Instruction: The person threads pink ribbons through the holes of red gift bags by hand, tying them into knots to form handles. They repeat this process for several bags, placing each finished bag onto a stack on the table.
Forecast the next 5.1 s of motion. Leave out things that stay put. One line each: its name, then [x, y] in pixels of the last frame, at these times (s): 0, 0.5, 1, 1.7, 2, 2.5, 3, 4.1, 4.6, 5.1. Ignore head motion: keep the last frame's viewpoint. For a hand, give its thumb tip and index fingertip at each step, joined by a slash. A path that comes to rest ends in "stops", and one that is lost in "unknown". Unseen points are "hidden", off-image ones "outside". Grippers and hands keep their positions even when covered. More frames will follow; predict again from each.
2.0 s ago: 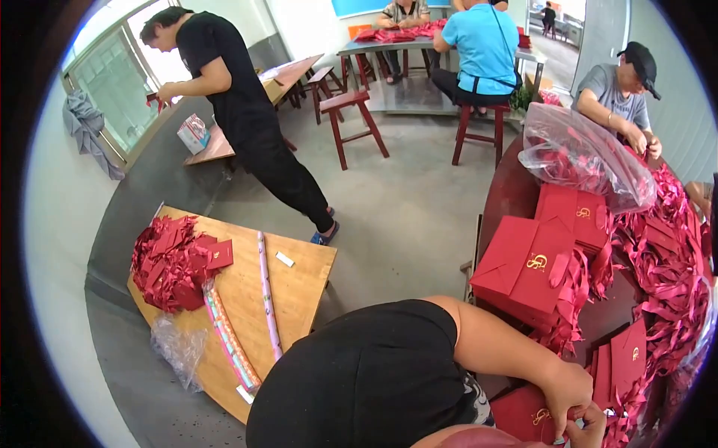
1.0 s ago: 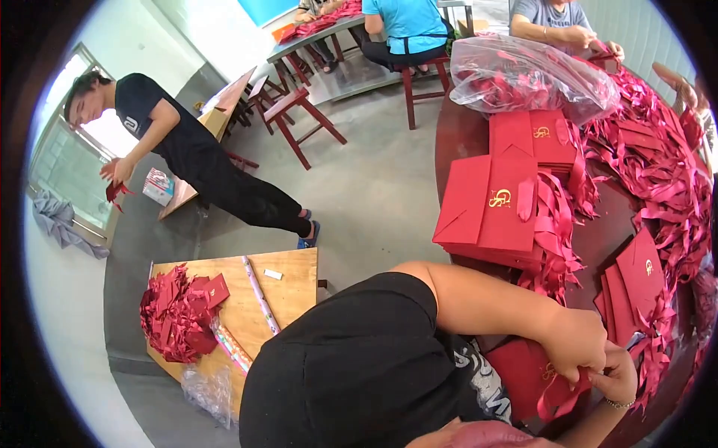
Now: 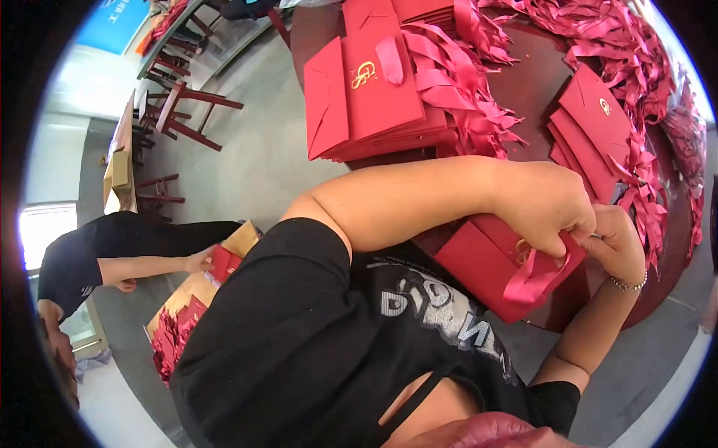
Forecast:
red gift bag with gold logo: [507, 263] [523, 261] [561, 257] [576, 303] [579, 295] [545, 262] [548, 261] [562, 305] [560, 313] [570, 275]
pink satin ribbon: [533, 280] [550, 254] [567, 232] [562, 272] [563, 260] [556, 249] [555, 235] [564, 284] [544, 278] [566, 271]
left hand: [551, 251]/[563, 236] [555, 236]/[564, 224] [580, 220]/[578, 218] [547, 309]/[573, 304] [550, 293]/[575, 289] [567, 222]/[563, 223] [573, 217]/[570, 218] [541, 322]/[554, 321] [538, 326]/[555, 324] [574, 252]/[572, 247]
right hand: [572, 244]/[570, 231] [595, 192]/[595, 189] [615, 197]/[615, 194] [572, 249]/[581, 243] [570, 234]/[575, 230] [587, 196]/[590, 196] [604, 202]/[604, 203] [570, 254]/[577, 250] [547, 241]/[557, 238] [583, 212]/[583, 205]

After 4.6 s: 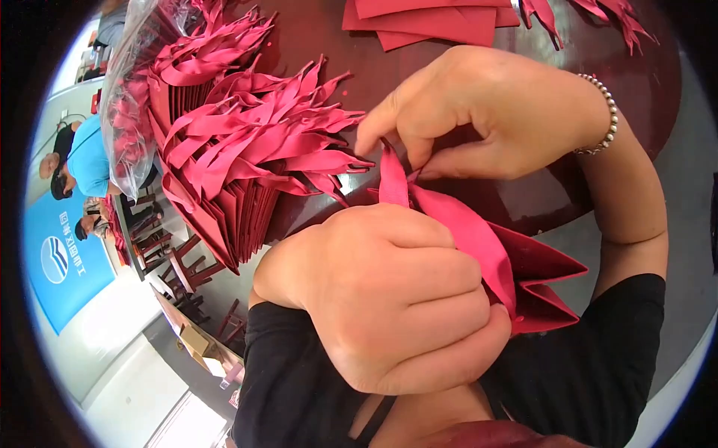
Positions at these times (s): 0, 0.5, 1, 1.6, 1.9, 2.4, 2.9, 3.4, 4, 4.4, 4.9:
red gift bag with gold logo: [505, 274] [497, 194] [495, 190] [454, 184] [365, 180] [319, 164] [469, 123] [493, 139] [510, 130] [500, 103] [487, 113]
pink satin ribbon: [462, 224] [496, 181] [445, 127] [430, 16] outside [324, 17] [456, 7] [444, 24] [431, 15] [426, 18] [403, 22]
pink satin ribbon: hidden hidden hidden hidden hidden hidden hidden hidden hidden outside [424, 54]
left hand: [472, 315]/[487, 312] [476, 156]/[464, 154] [445, 104]/[452, 114] [472, 115]/[443, 110] [268, 9]/[333, 45] [246, 56]/[292, 36] [434, 65]/[417, 35] [438, 100]/[422, 80] [437, 91]/[415, 63] [421, 83]/[407, 64] [400, 72]/[408, 59]
right hand: [433, 170]/[436, 159] [444, 83]/[436, 74] [436, 42]/[436, 38] [441, 8]/[444, 6] outside [416, 107]/[419, 93] [516, 52]/[534, 32] [497, 64]/[471, 24] [487, 58]/[480, 44] outside [447, 55]/[427, 50]

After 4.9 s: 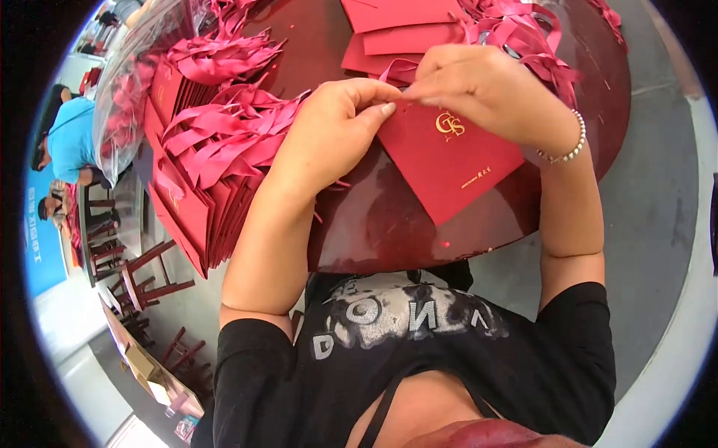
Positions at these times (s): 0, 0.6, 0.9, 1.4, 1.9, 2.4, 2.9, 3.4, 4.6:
red gift bag with gold logo: [449, 148] [444, 154] [433, 152] [429, 154] [428, 159] [428, 172] [435, 141] [451, 159] [446, 217]
pink satin ribbon: [409, 96] [405, 100] [400, 95] [400, 98] [400, 102] [398, 108] [400, 96] [417, 117] [473, 169]
left hand: [385, 109]/[392, 101] [388, 107]/[385, 96] [384, 107]/[382, 97] [382, 108]/[380, 97] [383, 114]/[383, 105] [384, 124]/[385, 114] [378, 100]/[380, 89] [402, 122]/[397, 109] [431, 172]/[431, 163]
right hand: [427, 99]/[412, 93] [421, 101]/[424, 97] [412, 103]/[415, 100] [410, 105]/[412, 104] [406, 102]/[410, 103] [400, 108]/[400, 104] [413, 105]/[415, 95] [429, 112]/[430, 82] [456, 141]/[446, 135]

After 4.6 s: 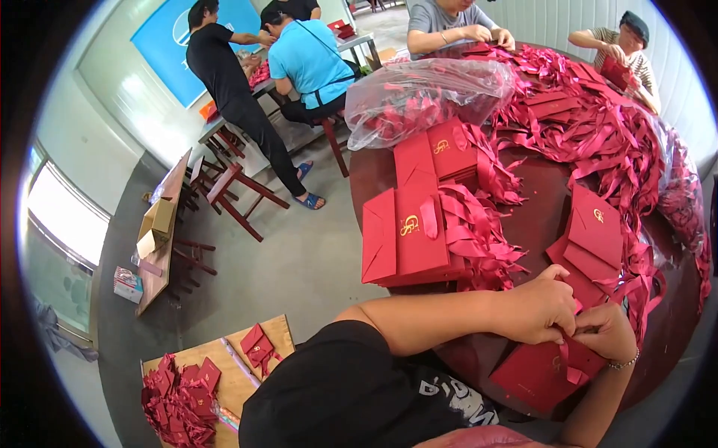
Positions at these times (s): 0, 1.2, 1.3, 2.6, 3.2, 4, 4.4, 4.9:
red gift bag with gold logo: [544, 372] [527, 370] [523, 374] [548, 370] [547, 374] [555, 345] [543, 344] [541, 346]
pink satin ribbon: [568, 358] [565, 374] [557, 383] [559, 354] [552, 357] [571, 310] stops
left hand: [555, 346]/[559, 342] [543, 350]/[554, 340] [542, 356]/[552, 346] [546, 341]/[560, 333] [546, 348]/[558, 337] [562, 299]/[556, 294] [558, 300]/[535, 294] [558, 296]/[549, 286]
right hand: [571, 339]/[570, 333] [569, 326]/[570, 320] [572, 321]/[573, 316] [587, 296]/[588, 299] [585, 291]/[588, 296] [592, 316]/[594, 312] [595, 323]/[601, 317] [610, 326]/[609, 321]

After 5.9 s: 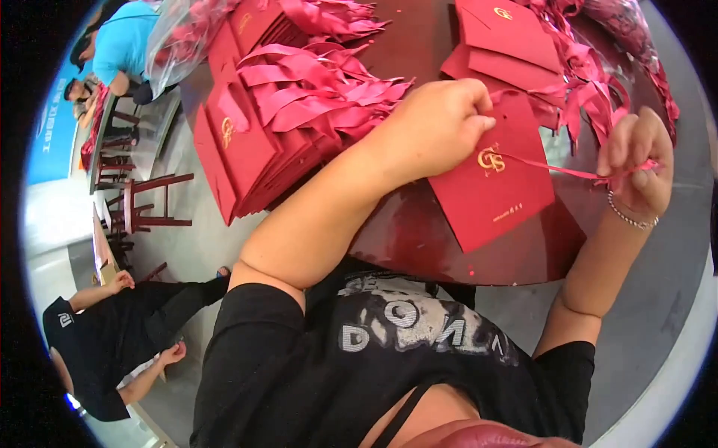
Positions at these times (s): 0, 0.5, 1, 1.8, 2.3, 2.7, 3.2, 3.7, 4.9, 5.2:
red gift bag with gold logo: [491, 176] [503, 171] [508, 181] [507, 192] [486, 206] [490, 221] [456, 237] [439, 244] [480, 215] [479, 221]
pink satin ribbon: [561, 170] [524, 128] [526, 173] [518, 170] [531, 123] [527, 168] [526, 223] [496, 248] [512, 196] [495, 228]
left hand: [485, 122]/[476, 113] [495, 115]/[488, 110] [499, 124]/[493, 117] [507, 136]/[500, 130] [503, 156]/[497, 149] [509, 186]/[506, 163] [505, 208]/[510, 182] [483, 218]/[487, 192] [477, 255]/[507, 242] [476, 259]/[503, 249]
right hand: [638, 176]/[632, 150] [571, 105]/[554, 96] [543, 155]/[538, 153] [534, 140]/[538, 140] [538, 150]/[543, 126] [527, 176]/[545, 159] [537, 179]/[516, 169] [514, 209]/[504, 202] [511, 164]/[508, 157] [507, 208]/[507, 196]

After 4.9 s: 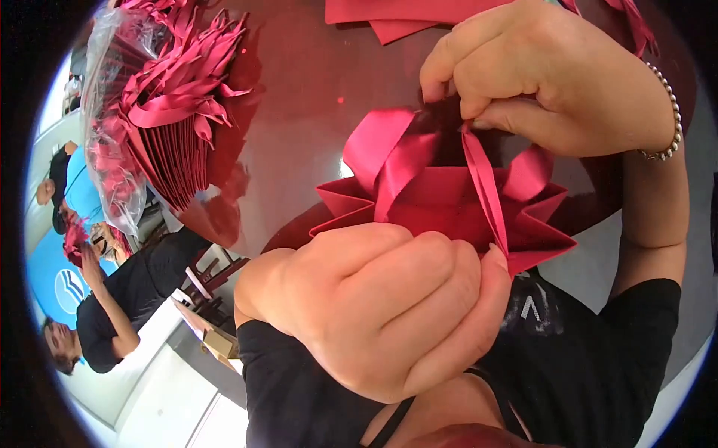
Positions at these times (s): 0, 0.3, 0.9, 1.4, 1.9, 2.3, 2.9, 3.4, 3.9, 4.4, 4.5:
red gift bag with gold logo: [443, 222] [446, 231] [411, 243] [425, 232] [481, 232] [466, 215] [397, 83] outside [297, 97] [406, 93] [421, 112]
pink satin ribbon: [376, 140] [378, 148] [342, 114] [360, 98] [527, 114] [516, 96] hidden hidden [196, 30] outside [361, 7]
pink satin ribbon: [480, 179] [486, 210] [436, 87] [438, 109] [438, 112] [434, 62] outside outside hidden outside outside
left hand: [461, 275]/[490, 264] [460, 282]/[488, 274] [440, 203]/[406, 193] [439, 187]/[426, 164] [431, 161]/[440, 157] [432, 174]/[431, 153] [286, 20]/[311, 12] [272, 17]/[203, 3] [197, 106]/outside [300, 18]/outside [345, 44]/[371, 14]
right hand: [456, 122]/[447, 110] [496, 169]/[488, 154] [462, 71]/[454, 60] [445, 57]/[440, 48] [450, 34]/[455, 34] [444, 15]/[444, 16] [423, 1]/[423, 14] outside [406, 254]/[244, 73] outside outside

